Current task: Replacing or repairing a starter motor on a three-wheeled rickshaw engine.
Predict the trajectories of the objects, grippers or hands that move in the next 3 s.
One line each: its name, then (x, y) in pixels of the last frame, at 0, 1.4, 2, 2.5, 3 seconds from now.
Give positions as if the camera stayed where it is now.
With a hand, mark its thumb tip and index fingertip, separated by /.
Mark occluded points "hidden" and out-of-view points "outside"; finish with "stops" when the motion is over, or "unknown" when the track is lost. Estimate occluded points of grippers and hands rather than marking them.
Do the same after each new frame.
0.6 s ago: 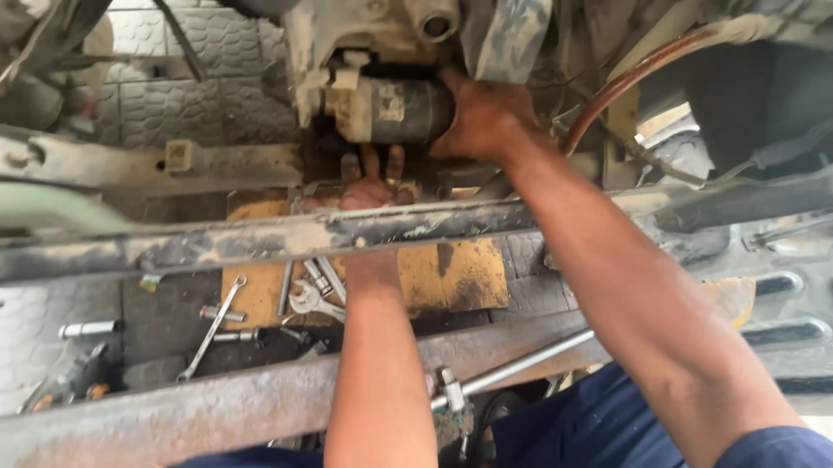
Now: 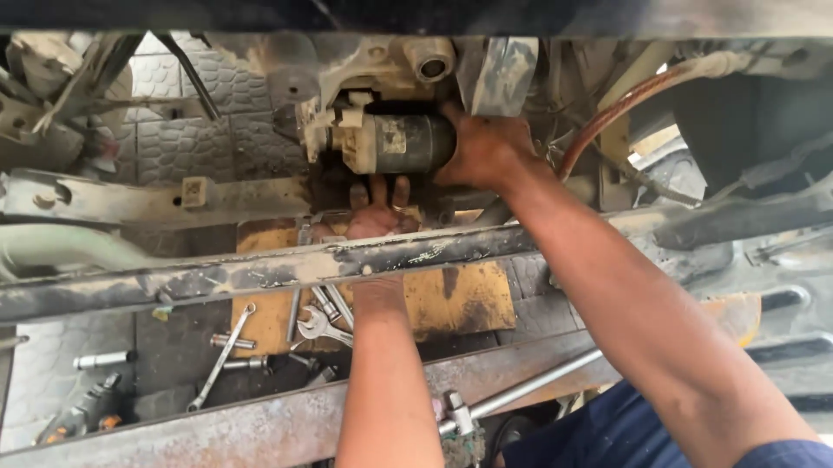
black and beige cylindrical starter motor: (392, 143) (401, 135) (412, 142) (408, 149) (417, 162)
left hand: (304, 224)/(353, 183) (342, 148)/(297, 141) (346, 149)/(302, 146) (341, 152)/(305, 132) (344, 159)/(291, 98)
right hand: (441, 183)/(449, 107) (440, 180)/(460, 105) (458, 180)/(479, 125) (448, 209)/(466, 133) (460, 212)/(475, 139)

